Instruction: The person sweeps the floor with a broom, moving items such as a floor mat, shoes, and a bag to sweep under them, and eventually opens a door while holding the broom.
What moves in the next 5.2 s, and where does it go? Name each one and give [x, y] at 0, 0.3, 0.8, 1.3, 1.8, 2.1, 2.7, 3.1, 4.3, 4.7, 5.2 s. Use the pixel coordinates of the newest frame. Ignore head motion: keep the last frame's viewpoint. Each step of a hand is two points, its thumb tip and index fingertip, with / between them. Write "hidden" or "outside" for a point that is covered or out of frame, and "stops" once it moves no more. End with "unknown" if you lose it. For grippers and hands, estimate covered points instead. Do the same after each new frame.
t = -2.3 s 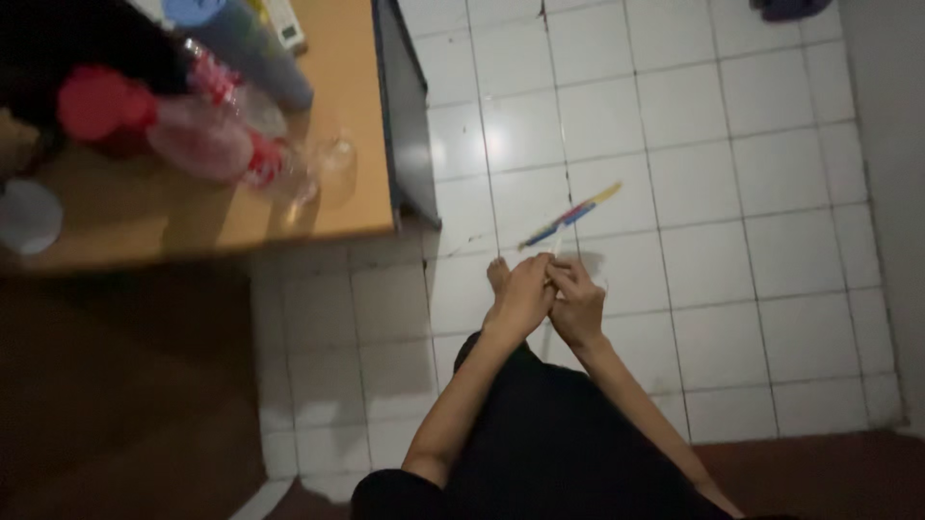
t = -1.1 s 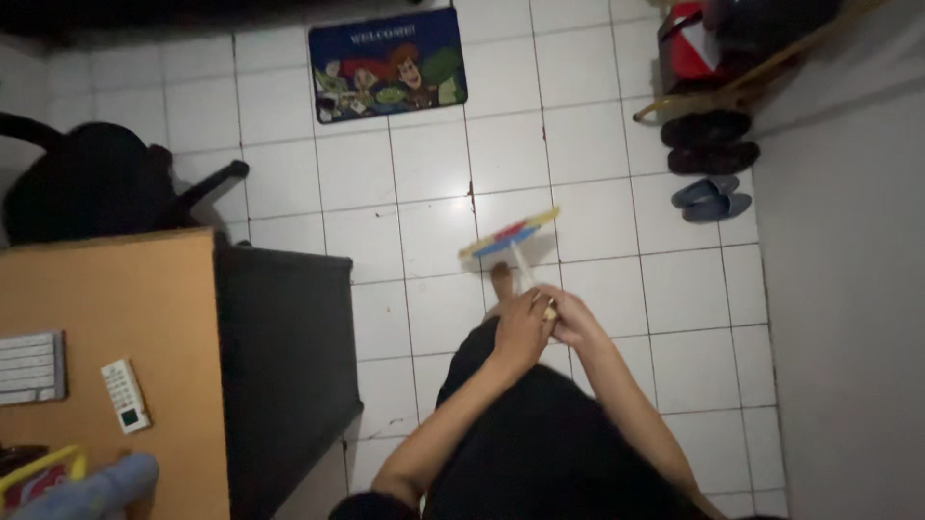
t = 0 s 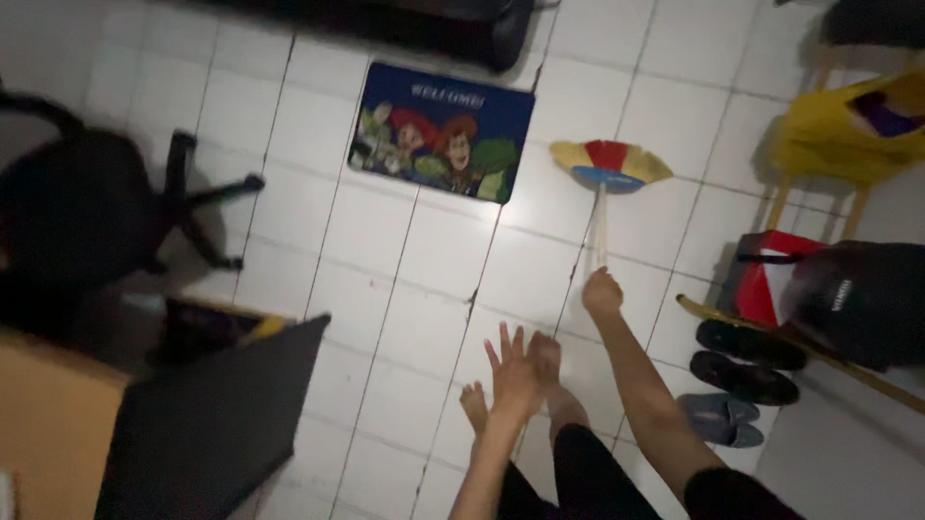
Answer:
broom with yellow, red and blue head: [606, 178] [543, 274] [671, 142] [522, 272] [432, 277] [368, 383] [354, 377] [352, 462] [382, 516] [374, 438] [419, 498]
left hand: [545, 367]/[533, 331] [537, 345]/[522, 322] [567, 354]/[554, 331] [510, 362]/[496, 339] [487, 435]/[466, 410] [461, 478]/[431, 459] outside outside outside outside outside
right hand: [595, 278]/[607, 268] [572, 370]/[579, 356] [717, 291]/[727, 288] [577, 371]/[582, 366] [512, 366]/[522, 358] [485, 402]/[488, 394] [444, 412]/[441, 401] [470, 455]/[455, 443] [474, 507]/[465, 494] [506, 462]/[493, 441] [549, 506]/[541, 484]

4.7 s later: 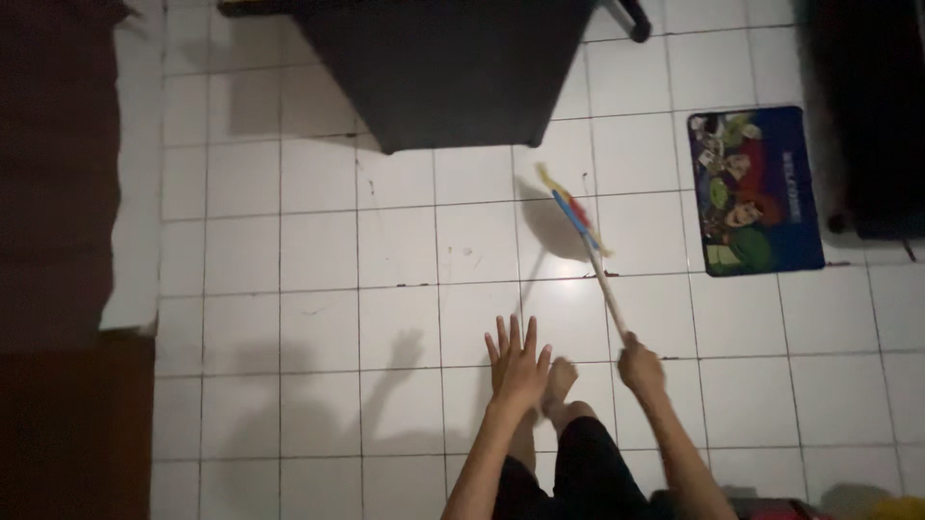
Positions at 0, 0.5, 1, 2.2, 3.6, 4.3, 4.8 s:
broom with yellow, red and blue head: [575, 221] [518, 284] [717, 372] [590, 443] outside outside outside
left hand: [550, 348]/[530, 318] [584, 384]/[570, 353] [623, 484]/[613, 439] outside outside outside outside
right hand: [624, 352]/[629, 333] [589, 407]/[592, 393] [667, 476]/[676, 472] outside outside outside outside

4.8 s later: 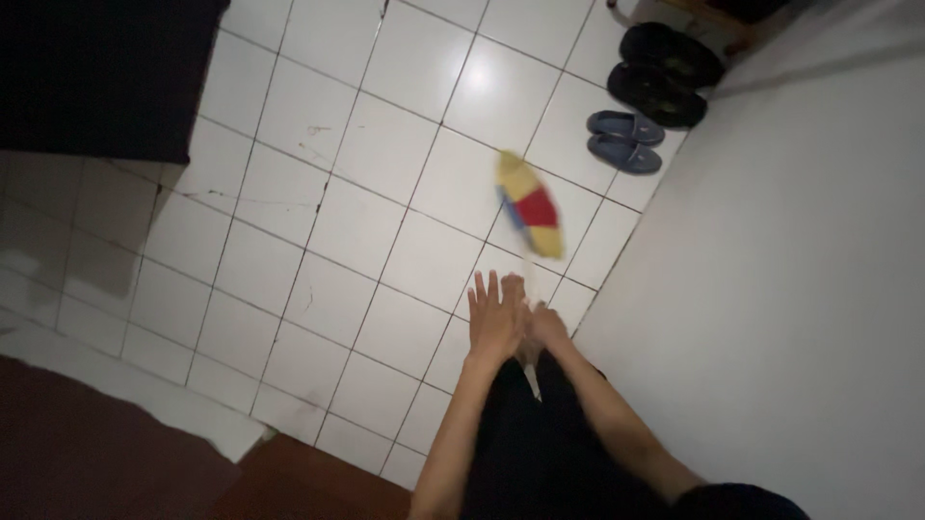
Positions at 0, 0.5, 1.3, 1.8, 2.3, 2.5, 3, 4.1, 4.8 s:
broom with yellow, red and blue head: [516, 217] [464, 112] outside outside outside outside outside outside outside
left hand: [526, 302]/[509, 273] [512, 273]/[493, 246] [466, 74]/[446, 55] outside outside outside outside outside outside
right hand: [520, 323]/[530, 307] [560, 271]/[566, 252] [531, 116]/[530, 103] outside outside outside outside outside outside

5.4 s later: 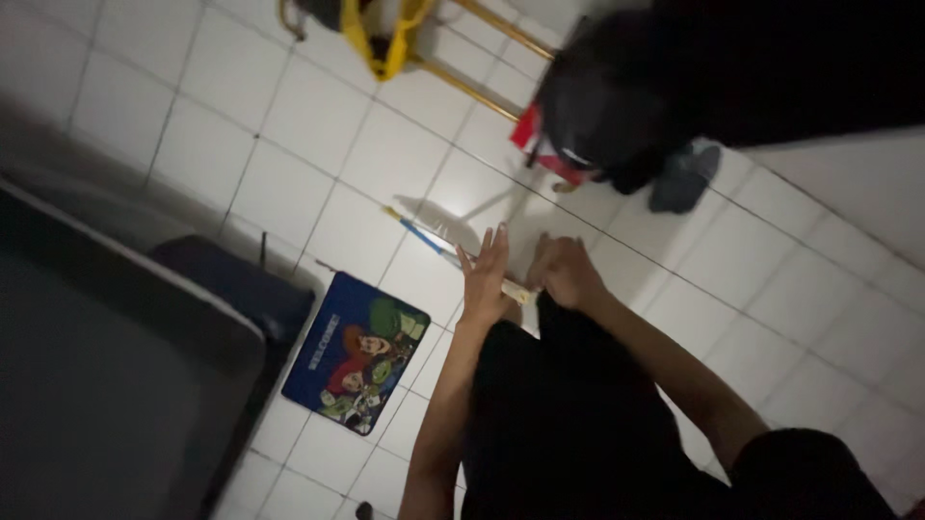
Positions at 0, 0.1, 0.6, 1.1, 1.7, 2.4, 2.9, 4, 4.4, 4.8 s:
broom with yellow, red and blue head: [428, 240] [460, 252] [620, 267] [580, 222] [526, 225] [435, 242] [373, 165] [377, 154] [409, 213] [504, 288]
pair of blue-grey slip-on shoes: [684, 178] [684, 178] [684, 178] [684, 178] [673, 236] [508, 178] [487, 37] [513, 61] stops
left hand: [521, 283]/[501, 228] [551, 303]/[546, 243] [666, 340]/[695, 291] [664, 259]/[682, 228] [658, 270]/[671, 264] [511, 256]/[500, 218] [474, 130]/[469, 116] [494, 102]/[478, 70] [519, 228]/[500, 179] [614, 323]/[617, 274]
right hand: [536, 281]/[533, 271] [571, 277]/[567, 256] [734, 317]/[741, 291] [680, 225]/[681, 207] [665, 269]/[669, 260] [520, 223]/[517, 220] [473, 88]/[476, 87] [482, 98]/[486, 80] [506, 185]/[514, 149] [610, 298]/[622, 257]

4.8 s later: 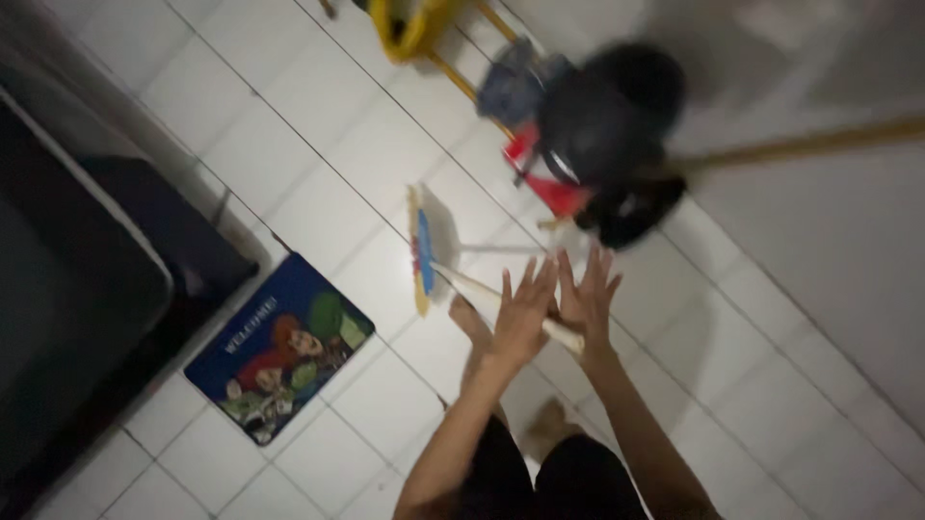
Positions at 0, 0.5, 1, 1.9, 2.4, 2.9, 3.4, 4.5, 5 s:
broom with yellow, red and blue head: [425, 253] [501, 305] [496, 253] [455, 266] [378, 289] [323, 223] [308, 149] [310, 145] [315, 150]
pair of black shoes: [633, 211] [633, 211] [633, 211] [623, 283] [512, 273] [441, 71] [452, 5] [474, 39] [495, 46]
left hand: [539, 325]/[552, 265] [624, 348]/[657, 309] [602, 284]/[610, 254] [570, 325]/[579, 295] [488, 348]/[479, 290] [435, 221]/[426, 167] [426, 141]/[412, 95] stops
right hand: [541, 296]/[563, 251] [660, 317]/[675, 285] [607, 255]/[609, 229] [608, 300]/[612, 294] [515, 295]/[522, 279] [429, 97]/[443, 76] [434, 34]/[444, 27] [441, 77]/[440, 65] [454, 82]/[459, 72]

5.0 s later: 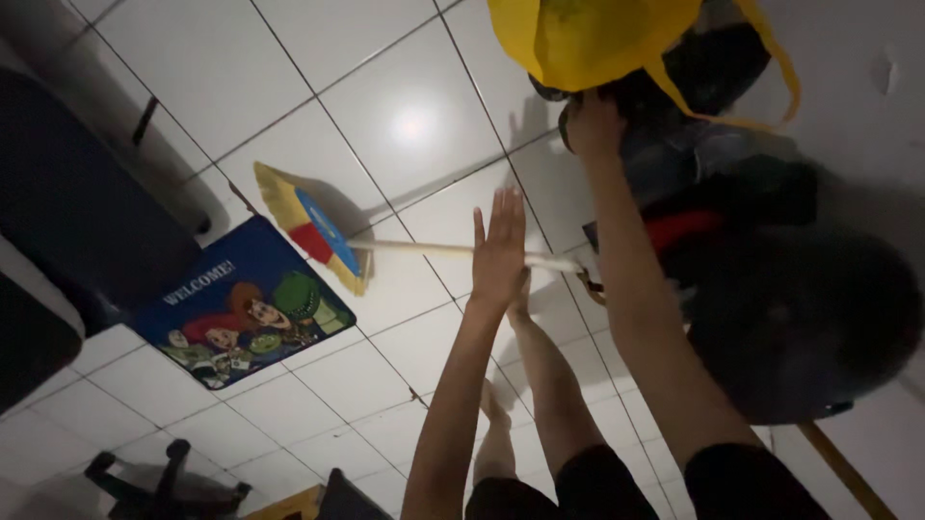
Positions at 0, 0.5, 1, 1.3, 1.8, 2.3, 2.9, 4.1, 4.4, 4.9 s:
broom with yellow, red and blue head: [330, 234] [291, 329] [376, 418] [352, 444] [432, 346] [401, 444] outside outside outside [237, 370]
pair of black shoes: [665, 79] [635, 89] [635, 89] [635, 89] [635, 89] [635, 89] [635, 89] [635, 89] [635, 89] hidden
left hand: [512, 255]/[517, 194] [499, 359]/[473, 318] outside outside outside outside outside outside outside [357, 357]/[349, 350]
right hand: [572, 106]/[586, 86] [492, 377]/[509, 325] [554, 508]/[557, 489] [575, 513]/[589, 501] [551, 425]/[548, 400] [602, 512]/[598, 485] outside outside outside [340, 446]/[332, 430]

